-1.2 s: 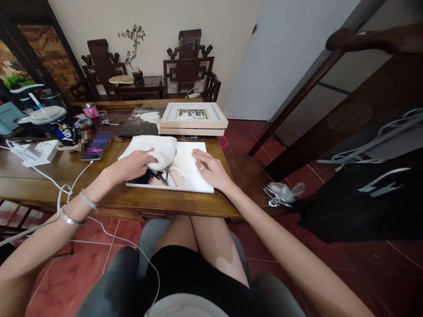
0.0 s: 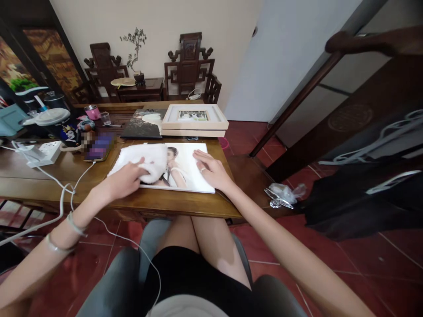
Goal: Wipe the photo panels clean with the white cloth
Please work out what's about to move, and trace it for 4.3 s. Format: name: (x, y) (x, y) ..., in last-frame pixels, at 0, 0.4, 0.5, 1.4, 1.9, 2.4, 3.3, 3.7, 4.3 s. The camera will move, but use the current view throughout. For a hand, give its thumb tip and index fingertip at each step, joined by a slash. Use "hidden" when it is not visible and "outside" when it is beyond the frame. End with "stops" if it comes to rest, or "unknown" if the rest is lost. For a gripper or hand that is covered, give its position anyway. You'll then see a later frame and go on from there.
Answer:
white cloth: (140, 161) (151, 179) (153, 179) (169, 180) (168, 144) (164, 180) (176, 191) (165, 148) (173, 145)
left hand: (136, 178)/(151, 180) (144, 199)/(165, 199) unknown

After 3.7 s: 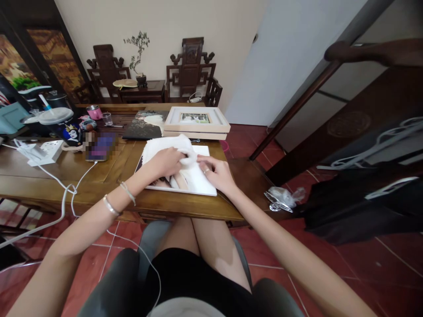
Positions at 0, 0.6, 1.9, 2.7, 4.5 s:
white cloth: (169, 150) (177, 146) hidden (170, 180) (160, 151)
left hand: (177, 162)/(183, 163) (185, 156)/(189, 156) unknown

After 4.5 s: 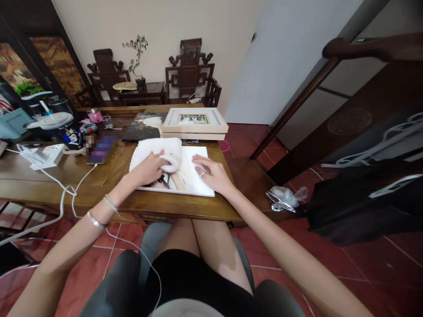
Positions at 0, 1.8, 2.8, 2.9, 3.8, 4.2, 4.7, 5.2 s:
white cloth: (157, 153) (144, 146) (180, 178) (168, 188) (114, 165) (110, 162) (108, 154) (161, 166)
white wedding photo panel with gold stand: (173, 170) (173, 170) (173, 170) (173, 170) (173, 169) (178, 170) (185, 129) (204, 154)
left hand: (163, 170)/(172, 168) (154, 166)/(155, 159) (181, 199)/(200, 198) (167, 208)/(188, 208) (116, 164)/(119, 166) (112, 161)/(115, 164) (112, 157)/(114, 163) (169, 187)/(181, 181)

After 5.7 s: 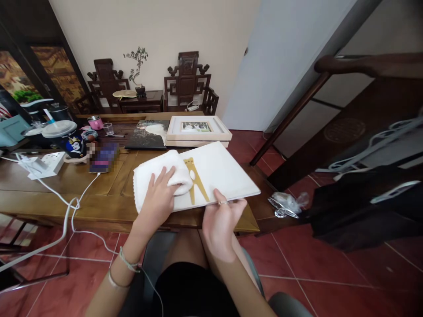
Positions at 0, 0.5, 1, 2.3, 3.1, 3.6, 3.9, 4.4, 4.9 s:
white cloth: (161, 176) (151, 173) (148, 172) (175, 167) (220, 171) (220, 170) (220, 170) (214, 160) (226, 189)
white wedding photo panel with gold stand: (202, 176) (188, 178) (183, 181) stops
left hand: (167, 194)/(181, 185) (152, 190)/(169, 186) (153, 183)/(166, 175) (187, 195)/(202, 186) (158, 180)/(159, 167) (159, 176)/(158, 166) (159, 176)/(157, 166) (157, 177)/(159, 169) (160, 183)/(163, 173)
right hand: (217, 187)/(232, 186) (229, 192)/(229, 199) (217, 192)/(228, 204) (187, 166)/(188, 166) (223, 195)/(220, 205) (226, 193)/(226, 201) (226, 194)/(228, 202) (211, 178)/(207, 184) (227, 210)/(223, 220)

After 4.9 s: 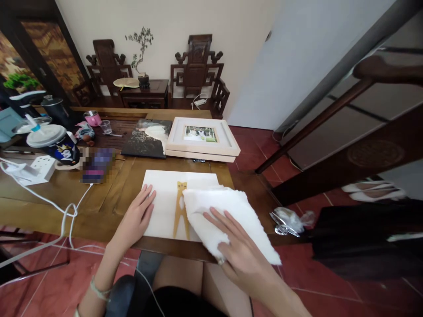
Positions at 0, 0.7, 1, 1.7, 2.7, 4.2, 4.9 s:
white cloth: (226, 222) (225, 226) (215, 187) (200, 188) (180, 227) (228, 220) (227, 225)
left hand: (153, 206)/(158, 192) (154, 205)/(157, 186) (154, 206)/(157, 187) (151, 203)/(155, 186) (144, 198)/(147, 182) (152, 202)/(154, 186) (152, 202)/(154, 186)
right hand: (224, 249)/(218, 260) (222, 257)/(216, 267) (203, 204)/(199, 209) (183, 205)/(180, 207) (168, 273)/(165, 266) (212, 237)/(217, 251) (215, 248)/(206, 252)

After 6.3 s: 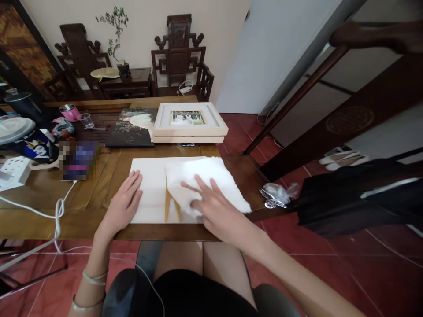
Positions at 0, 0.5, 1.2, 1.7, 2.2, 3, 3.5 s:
white cloth: (205, 185) (210, 208) (213, 206) (199, 175) (195, 176) (183, 167) (187, 190)
right hand: (214, 212)/(191, 213) (222, 239)/(194, 239) (225, 238)/(200, 240) (203, 201)/(186, 201) (198, 202)/(181, 202) (177, 186)/(163, 183) (180, 216)/(165, 213)

